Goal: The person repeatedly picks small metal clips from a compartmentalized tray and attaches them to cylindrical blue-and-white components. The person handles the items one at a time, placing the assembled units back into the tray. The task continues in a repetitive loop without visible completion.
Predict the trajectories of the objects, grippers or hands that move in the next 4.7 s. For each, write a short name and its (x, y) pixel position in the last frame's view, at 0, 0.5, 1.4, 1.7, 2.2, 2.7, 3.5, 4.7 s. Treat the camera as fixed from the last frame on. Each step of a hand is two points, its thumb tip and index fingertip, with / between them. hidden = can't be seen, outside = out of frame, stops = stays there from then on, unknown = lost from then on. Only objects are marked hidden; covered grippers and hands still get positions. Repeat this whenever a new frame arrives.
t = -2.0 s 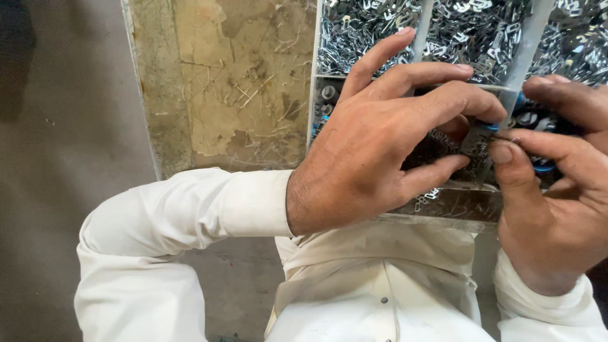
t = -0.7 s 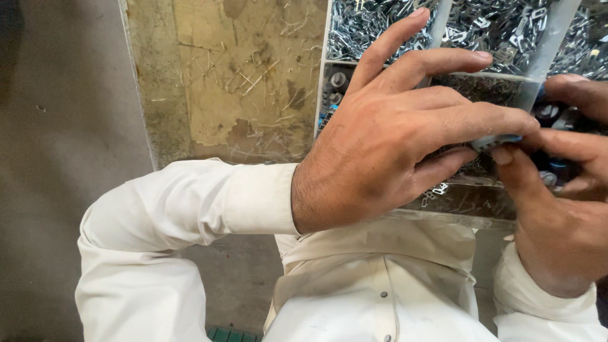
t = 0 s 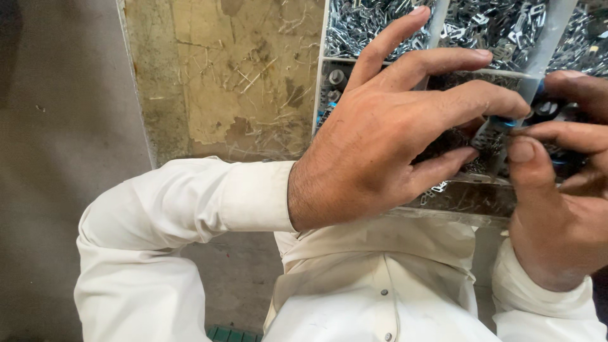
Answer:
grey lock cylinder with blue cap: (492, 134) (496, 128) (498, 122) (499, 129) stops
left hand: (468, 154)/(516, 108) (468, 150)/(521, 104) (471, 147)/(525, 94) (467, 152)/(523, 101) (471, 153)/(524, 105) (474, 158)/(528, 103) (469, 153)/(522, 108) (463, 155)/(526, 102)
right hand: (511, 142)/(523, 140) (507, 144)/(522, 140) (480, 148)/(504, 136) (513, 148)/(529, 140) (508, 150)/(520, 141) (510, 144)/(524, 141) (500, 151)/(518, 146) (493, 156)/(513, 145)

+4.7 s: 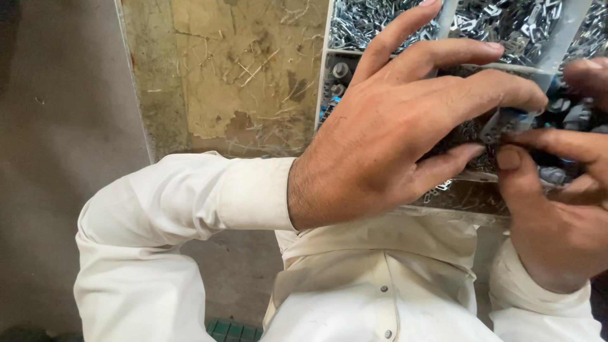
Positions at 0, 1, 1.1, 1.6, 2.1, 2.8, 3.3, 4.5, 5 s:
grey lock cylinder with blue cap: (502, 125) (498, 139) (500, 135) (501, 125) (501, 130) (501, 124) (485, 133) hidden hidden
grey lock cylinder with blue cap: hidden hidden hidden hidden hidden hidden hidden (430, 275) (403, 248)
left hand: (468, 150)/(533, 94) (466, 156)/(526, 108) (466, 156)/(524, 107) (471, 142)/(527, 100) (469, 149)/(531, 99) (470, 144)/(528, 101) (460, 166)/(507, 122) (424, 294)/(435, 258) (400, 265)/(407, 230)
right hand: (498, 151)/(519, 140) (499, 145)/(522, 141) (499, 144)/(523, 143) (473, 153)/(499, 138) (503, 153)/(514, 146) (491, 151)/(506, 145) (546, 158)/(570, 134) (565, 188)/(581, 187) (452, 240)/(458, 232)

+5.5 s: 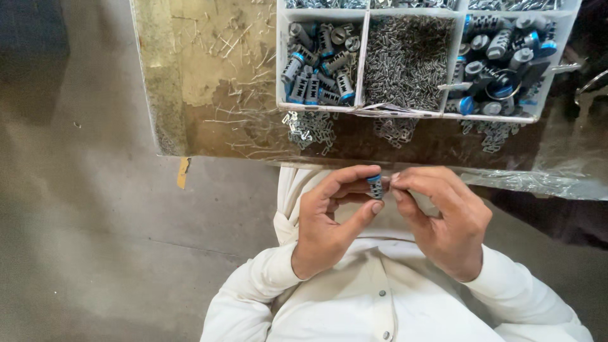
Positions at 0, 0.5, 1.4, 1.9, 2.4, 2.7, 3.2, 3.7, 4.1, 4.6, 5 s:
grey lock cylinder with blue cap: (375, 187) (392, 193) (319, 182) (364, 189) (376, 193) (373, 191) (379, 189) (379, 187) (388, 190) (392, 192) (395, 192)
left hand: (378, 208)/(372, 171) (390, 213)/(392, 173) (326, 199)/(317, 166) (364, 211)/(361, 171) (373, 211)/(376, 173) (372, 211)/(372, 173) (378, 210)/(377, 170) (378, 208)/(378, 169) (387, 211)/(388, 172) (387, 212)/(392, 172) (392, 213)/(394, 173)
right hand: (401, 187)/(408, 177) (411, 197)/(421, 189) (353, 172)/(338, 158) (385, 194)/(392, 180) (388, 195)/(391, 183) (416, 176)/(413, 160) (401, 169)/(407, 156) (408, 181)/(415, 169) (412, 200)/(420, 191) (403, 197)/(406, 186) (467, 168)/(470, 146)

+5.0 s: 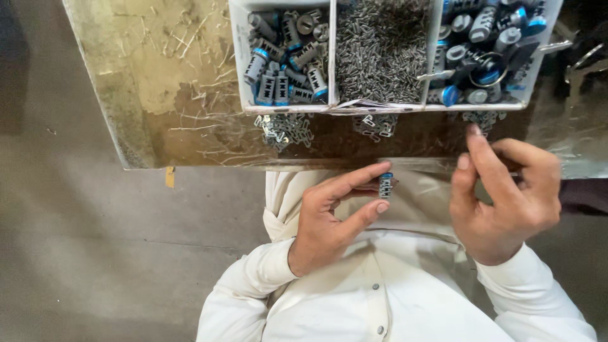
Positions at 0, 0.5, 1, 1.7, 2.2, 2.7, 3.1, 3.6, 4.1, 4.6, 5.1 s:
grey lock cylinder with blue cap: (386, 185) (393, 187) (395, 185) (389, 185) (388, 186) (388, 188) (384, 188) (317, 179) (350, 182) (368, 185) (370, 202)
left hand: (384, 208)/(384, 166) (391, 209)/(392, 167) (390, 207)/(392, 165) (388, 206)/(388, 162) (386, 208)/(386, 164) (384, 210)/(386, 166) (381, 208)/(382, 167) (326, 196)/(311, 158) (352, 205)/(345, 161) (362, 203)/(363, 165) (371, 217)/(367, 190)
right hand: (461, 155)/(463, 132) (449, 156)/(452, 133) (412, 188)/(423, 180) (441, 157)/(445, 136) (410, 189)/(419, 178) (401, 197)/(411, 188) (395, 195)/(405, 187) (349, 171)/(324, 151) (365, 191)/(371, 180) (383, 184)/(384, 165) (470, 135)/(495, 108)

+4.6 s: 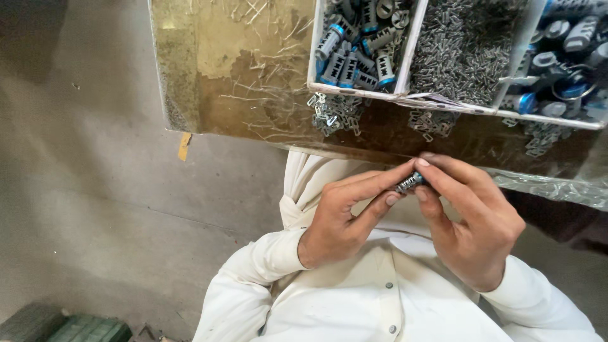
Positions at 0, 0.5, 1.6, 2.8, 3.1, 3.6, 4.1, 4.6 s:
grey lock cylinder with blue cap: (409, 182) (409, 200) (420, 191) (454, 173) (446, 174) outside outside outside
black-headed keys on a ring: (571, 84) (571, 84) (457, 190) (479, 171) hidden hidden hidden hidden
left hand: (398, 200)/(407, 161) (406, 215)/(410, 187) (416, 207)/(417, 173) (439, 187)/(441, 161) (429, 198)/(443, 145) (470, 21)/outside (465, 24)/outside (464, 30)/outside
right hand: (424, 184)/(430, 164) (538, 145)/(573, 120) (435, 196)/(444, 175) (458, 177)/(477, 145) (460, 173)/(474, 154) (492, 54)/(507, 18) (493, 48)/(509, 21) (503, 40)/(515, 31)

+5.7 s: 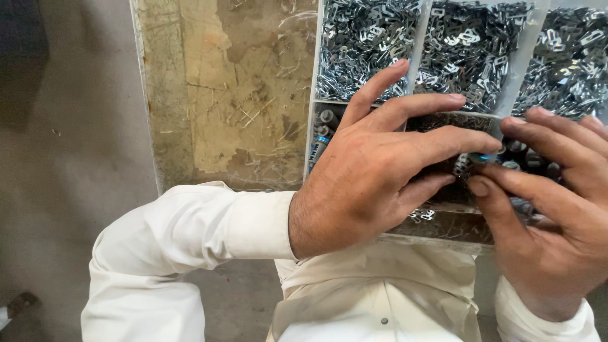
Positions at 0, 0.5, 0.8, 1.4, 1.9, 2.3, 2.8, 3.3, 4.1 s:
grey lock cylinder with blue cap: (472, 162) (472, 169) (474, 174) (474, 175) (469, 179) (468, 180) (473, 173) (468, 181) (457, 178)
left hand: (454, 185)/(494, 141) (451, 199)/(488, 146) (450, 200)/(487, 145) (450, 200)/(494, 146) (453, 211)/(488, 160) (451, 209)/(484, 157) (452, 200)/(494, 148) (453, 207)/(483, 155) (441, 212)/(468, 166)
right hand: (473, 179)/(487, 169) (488, 183)/(495, 183) (483, 182)/(491, 181) (491, 187)/(503, 178) (495, 184)/(502, 179) (487, 184)/(494, 181) (467, 191)/(487, 175) (473, 185)/(493, 185) (547, 209)/(563, 187)

